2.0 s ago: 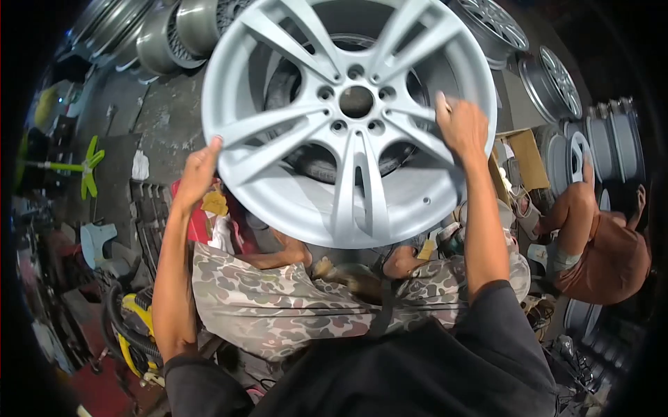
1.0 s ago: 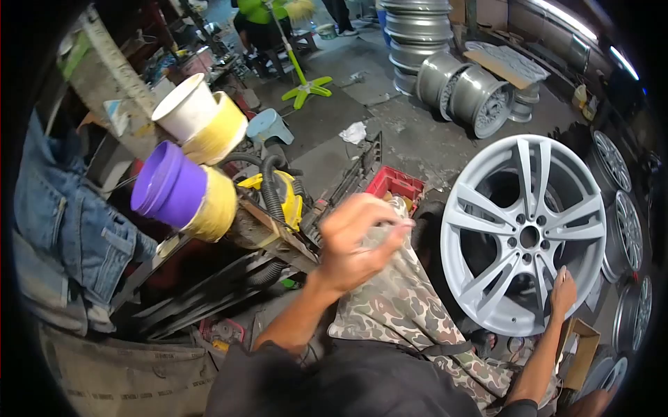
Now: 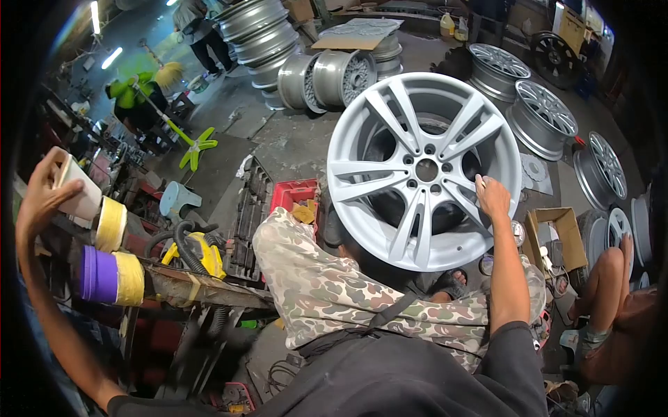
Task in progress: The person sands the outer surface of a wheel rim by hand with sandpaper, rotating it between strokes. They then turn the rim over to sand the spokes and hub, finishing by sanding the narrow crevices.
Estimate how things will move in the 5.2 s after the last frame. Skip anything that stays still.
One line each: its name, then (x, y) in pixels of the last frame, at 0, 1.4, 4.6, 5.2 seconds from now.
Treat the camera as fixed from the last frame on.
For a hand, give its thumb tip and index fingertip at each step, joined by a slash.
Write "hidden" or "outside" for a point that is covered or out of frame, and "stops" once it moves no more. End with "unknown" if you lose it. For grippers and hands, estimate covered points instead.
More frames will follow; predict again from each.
white paper cup: (79, 190) (400, 304) hidden (78, 260)
left hand: (75, 184)/(63, 166) (369, 392)/(335, 387) unknown

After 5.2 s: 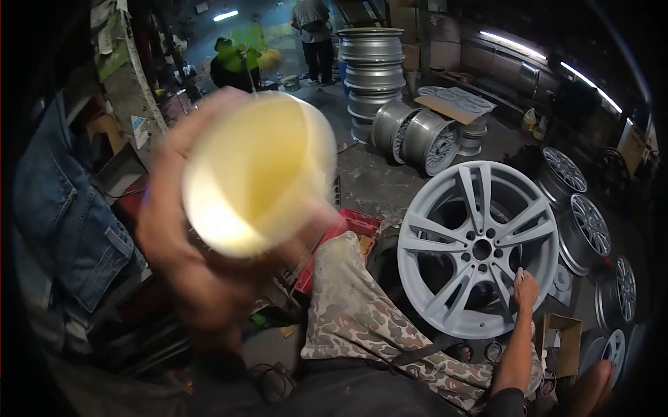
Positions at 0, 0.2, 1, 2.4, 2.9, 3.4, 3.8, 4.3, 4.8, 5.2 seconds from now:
white paper cup: (259, 172) (186, 100) (208, 135) stops
small worn sandpaper scrap: (521, 274) (521, 274) (519, 273) (523, 275) (511, 271) (525, 274) (522, 275) (523, 291) (548, 361) (477, 359)
left hand: (318, 210)/(241, 97) (196, 94)/(163, 66) (206, 73)/(300, 61) (347, 18)/(368, 30) (436, 344)/(426, 339) (399, 369)/(395, 367) (388, 378)/(386, 375) (427, 363)/(422, 354) (411, 322)/(417, 298) (391, 309)/(413, 285)
right hand: (520, 269)/(521, 279) (520, 268)/(520, 278) (519, 267)/(518, 278) (518, 276)/(520, 272) (510, 272)/(512, 271) (524, 271)/(527, 278) (526, 275)/(526, 275) (529, 292)/(528, 293) (552, 363)/(548, 362) (479, 359)/(474, 360)

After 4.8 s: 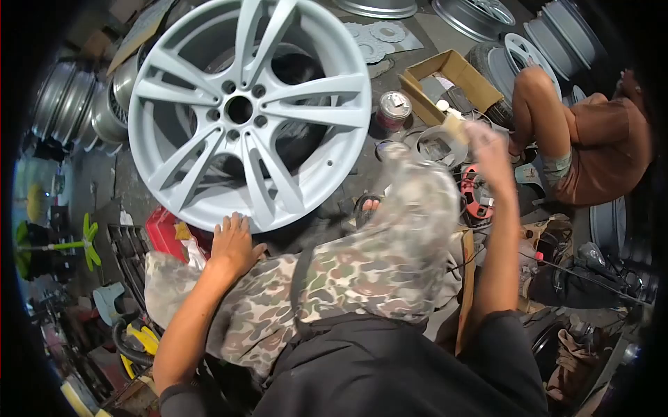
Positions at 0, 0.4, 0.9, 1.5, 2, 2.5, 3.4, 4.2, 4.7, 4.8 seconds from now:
small worn sandpaper scrap: (455, 127) (378, 178) hidden hidden hidden hidden hidden hidden hidden hidden
gray sandpaper sheet: hidden hidden (393, 204) (348, 91) (225, 136) (231, 187) (253, 223) (283, 204) (384, 160) (386, 159)
left hand: (262, 250)/(243, 223) (244, 254)/(228, 216) (267, 256)/(253, 224) (222, 161)/(227, 167) (202, 135)/(213, 134) (222, 179)/(221, 173) (249, 187)/(255, 195) (251, 147)/(253, 148) (254, 164)/(251, 167) (253, 167)/(249, 169)
right hand: (464, 126)/(457, 126) (379, 178)/(377, 181) (388, 205)/(391, 196) (394, 90)/(385, 73) (256, 150)/(232, 140) (236, 169)/(238, 156) (256, 193)/(270, 196) (279, 184)/(293, 184) (386, 174)/(397, 166) (387, 171)/(398, 165)

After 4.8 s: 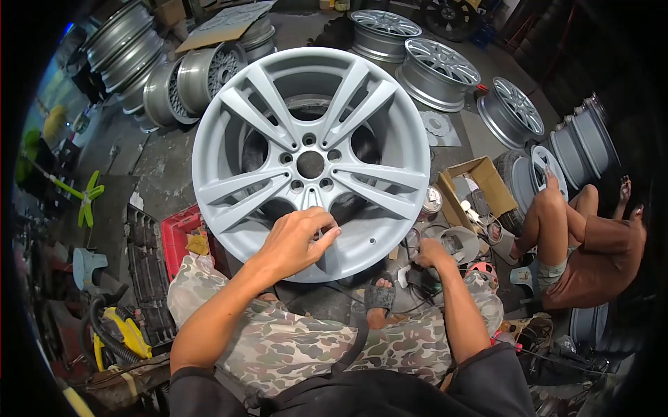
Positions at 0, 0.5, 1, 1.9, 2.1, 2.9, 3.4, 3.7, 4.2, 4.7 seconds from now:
yellow-backed sandpaper piece: (322, 234) (345, 260) (324, 242) (322, 260) (322, 260) (318, 255) (316, 254) (321, 253) (326, 247) (323, 246)
left hand: (336, 232)/(328, 232) (322, 233)/(343, 265) (310, 242)/(314, 227) (313, 248)/(317, 242) (312, 247)/(316, 245) (309, 241)/(317, 247) (310, 239)/(317, 248) (312, 241)/(317, 246) (313, 239)/(322, 249) (319, 248)/(321, 253)
right hand: (412, 257)/(421, 253) (357, 255)/(352, 246) (335, 240)/(331, 229) (334, 245)/(329, 237) (335, 245)/(330, 237) (328, 245)/(323, 234) (329, 243)/(324, 233) (332, 243)/(325, 234) (334, 242)/(328, 230) (340, 244)/(334, 236)

